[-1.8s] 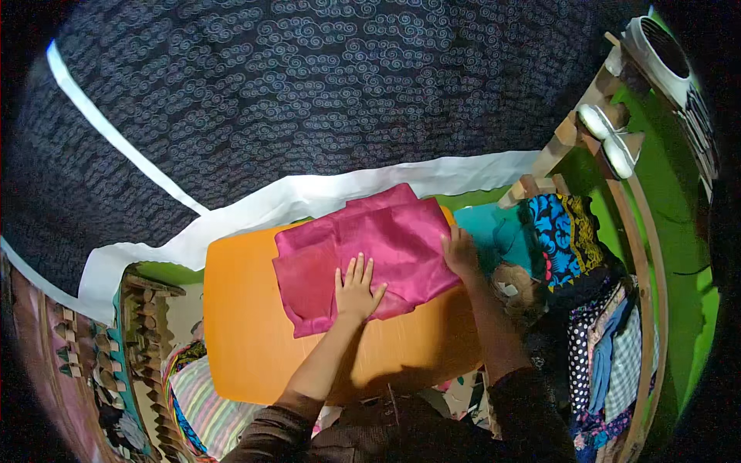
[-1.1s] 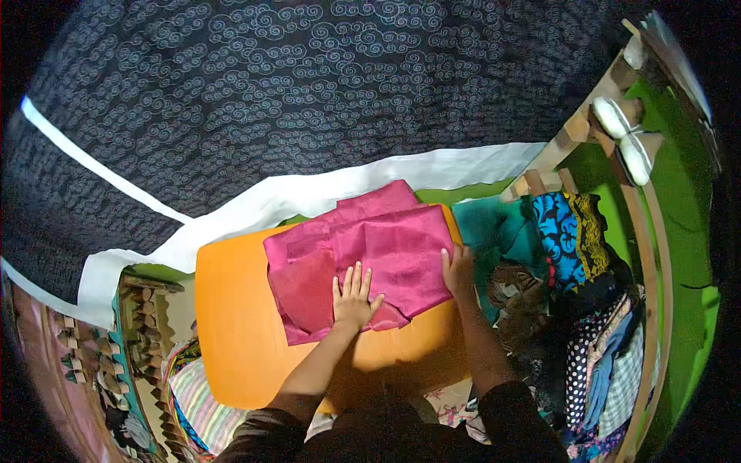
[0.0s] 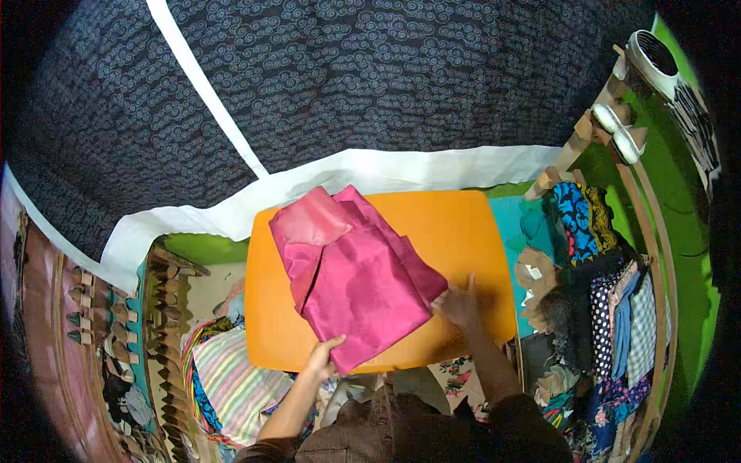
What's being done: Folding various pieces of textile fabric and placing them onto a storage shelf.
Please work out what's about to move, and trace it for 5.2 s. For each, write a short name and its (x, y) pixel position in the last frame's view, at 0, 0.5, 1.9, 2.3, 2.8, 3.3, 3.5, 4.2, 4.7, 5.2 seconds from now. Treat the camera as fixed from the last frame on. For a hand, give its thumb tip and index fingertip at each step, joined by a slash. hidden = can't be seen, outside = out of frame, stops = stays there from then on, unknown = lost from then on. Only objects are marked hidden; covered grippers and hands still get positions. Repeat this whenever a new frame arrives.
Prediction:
magenta satin fabric: (352, 275) (339, 298) outside hidden hidden hidden hidden hidden hidden hidden
left hand: (344, 338)/(346, 333) (302, 348)/(298, 330) outside unknown
right hand: (479, 278)/(452, 286) (391, 329)/(385, 311) outside unknown

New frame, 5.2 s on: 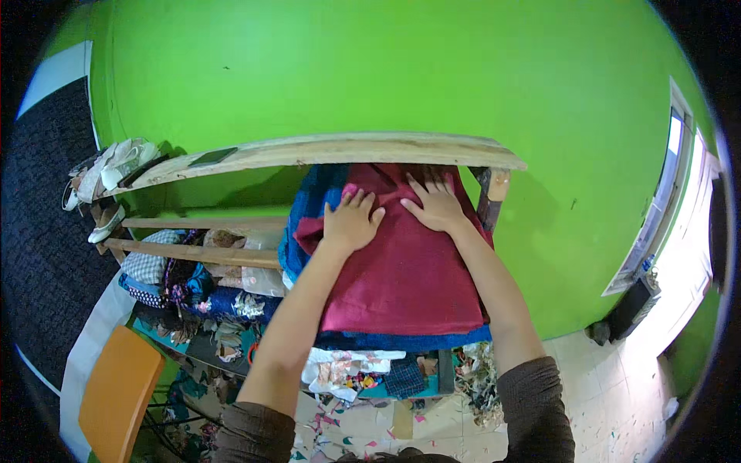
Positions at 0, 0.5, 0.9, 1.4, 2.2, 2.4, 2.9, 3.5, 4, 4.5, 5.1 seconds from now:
magenta satin fabric: (399, 252) (392, 257) (402, 243) (340, 235) stops
left hand: (381, 212)/(369, 193) (391, 280)/(388, 239) (391, 333)/(394, 296) (280, 433)/(275, 418) unknown
right hand: (405, 201)/(413, 174) (416, 274)/(417, 232) (421, 330)/(422, 304) (314, 415)/(302, 404) unknown

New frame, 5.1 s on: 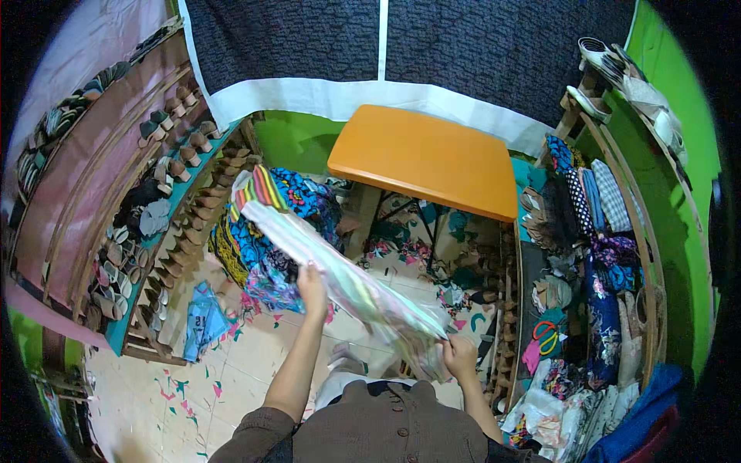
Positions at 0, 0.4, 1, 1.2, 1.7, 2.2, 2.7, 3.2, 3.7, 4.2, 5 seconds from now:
multicolored striped fabric: (347, 284) (401, 295) (446, 363) (435, 373) (442, 298) (420, 212) (467, 211) (490, 226) (490, 203) (489, 153) (456, 124)
left hand: (310, 264)/(317, 262) (478, 388)/(488, 377) (442, 331)/(437, 329) (452, 336)/(447, 330) (444, 352)/(445, 331) (373, 233)/(373, 237) (417, 207)/(439, 220) (452, 188)/(454, 182) (430, 212)/(439, 185) (421, 175)/(419, 149) (396, 117)/(399, 115)
right hand: (445, 345)/(447, 343) (473, 340)/(466, 331) (472, 338)/(465, 343) (454, 318)/(446, 333) (453, 260)/(433, 261) (456, 196)/(433, 188) (504, 202)/(487, 192) (527, 207)/(521, 208) (530, 176)/(523, 170) (531, 122)/(525, 119) (508, 93)/(506, 93)

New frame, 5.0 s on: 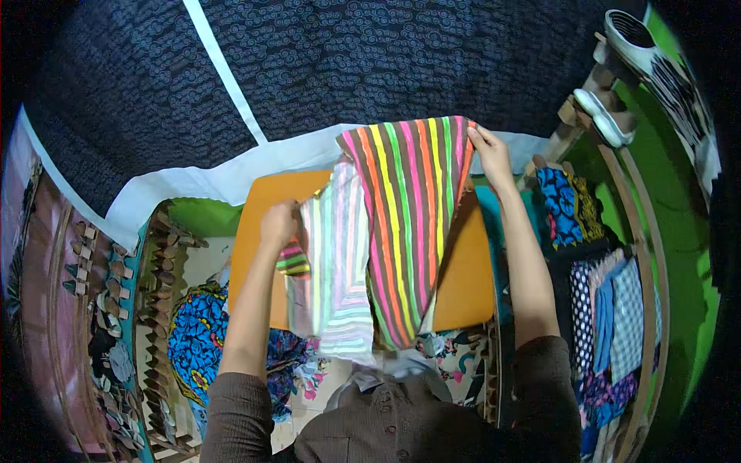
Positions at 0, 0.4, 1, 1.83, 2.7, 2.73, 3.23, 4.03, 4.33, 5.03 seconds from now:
multicolored striped fabric: (376, 237) (366, 239) (357, 250) (364, 255) (350, 266) (349, 263) (356, 272) (342, 267) (341, 262) (353, 248)
left hand: (290, 215)/(294, 207) (357, 238)/(332, 217) (379, 334)/(373, 289) (313, 302)/(319, 300) (302, 299)/(308, 299) (298, 295)/(304, 294) (298, 303)/(279, 287) (276, 308)/(273, 289) (304, 314)/(300, 293) (350, 227)/(339, 216)
right hand: (469, 130)/(466, 124) (399, 156)/(410, 127) (419, 297)/(422, 285) (418, 332)/(423, 324) (397, 314)/(390, 316) (406, 314)/(400, 314) (431, 322)/(430, 318) (430, 324)/(440, 316) (398, 302)/(404, 292) (417, 214)/(419, 203)

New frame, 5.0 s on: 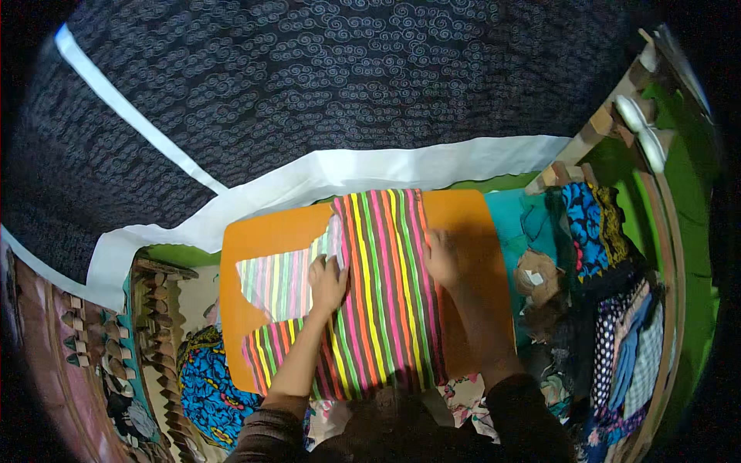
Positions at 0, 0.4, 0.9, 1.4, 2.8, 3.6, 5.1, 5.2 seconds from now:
multicolored striped fabric: (353, 295) (356, 287) (364, 282) (342, 298) (340, 435) (350, 357) (390, 295) (390, 296)
left hand: (346, 271)/(332, 258) (333, 219)/(325, 221) (336, 249)/(314, 231) (293, 336)/(267, 322) (245, 424)/(241, 406) (246, 320)/(237, 303) (322, 260)/(309, 245) (325, 263)/(317, 253)
right hand: (422, 246)/(423, 232) (408, 207)/(404, 184) (413, 253)/(425, 228) (433, 314)/(441, 300) (467, 408)/(471, 388) (454, 274)/(454, 257) (460, 307)/(473, 302) (453, 306)/(470, 299)

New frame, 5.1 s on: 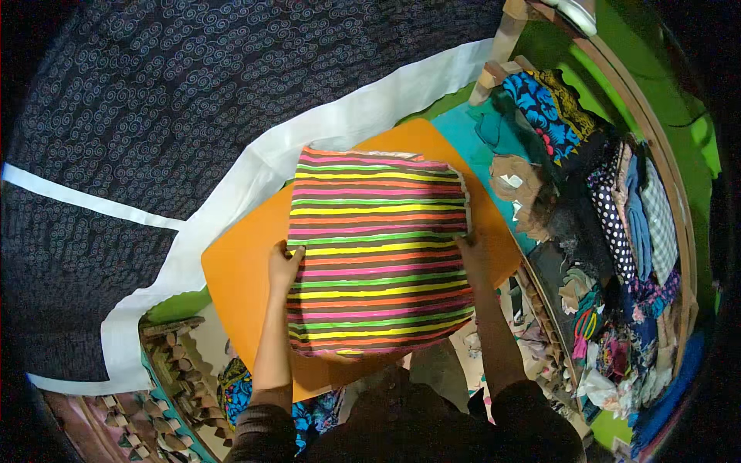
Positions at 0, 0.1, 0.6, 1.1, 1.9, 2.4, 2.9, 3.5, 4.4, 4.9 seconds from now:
multicolored striped fabric: (380, 252) (380, 253) (370, 253) (325, 181) (349, 273) (356, 272) (370, 265) (377, 252) (390, 217) (381, 219)
left hand: (301, 246)/(283, 238) (305, 248)/(294, 242) (292, 244)/(291, 230) (219, 242)/(215, 225) (298, 340)/(283, 335) (344, 329)/(327, 306) (305, 319)/(309, 295) (322, 277)/(341, 269) (337, 240)/(323, 220) (359, 262)/(365, 242)
right hand: (453, 237)/(464, 227) (445, 238)/(460, 225) (440, 230)/(434, 222) (444, 176)/(432, 159) (449, 260)/(456, 251) (375, 293)/(368, 272) (420, 249)/(404, 229) (403, 295)/(387, 286) (437, 226)/(439, 219) (391, 264)/(384, 241)

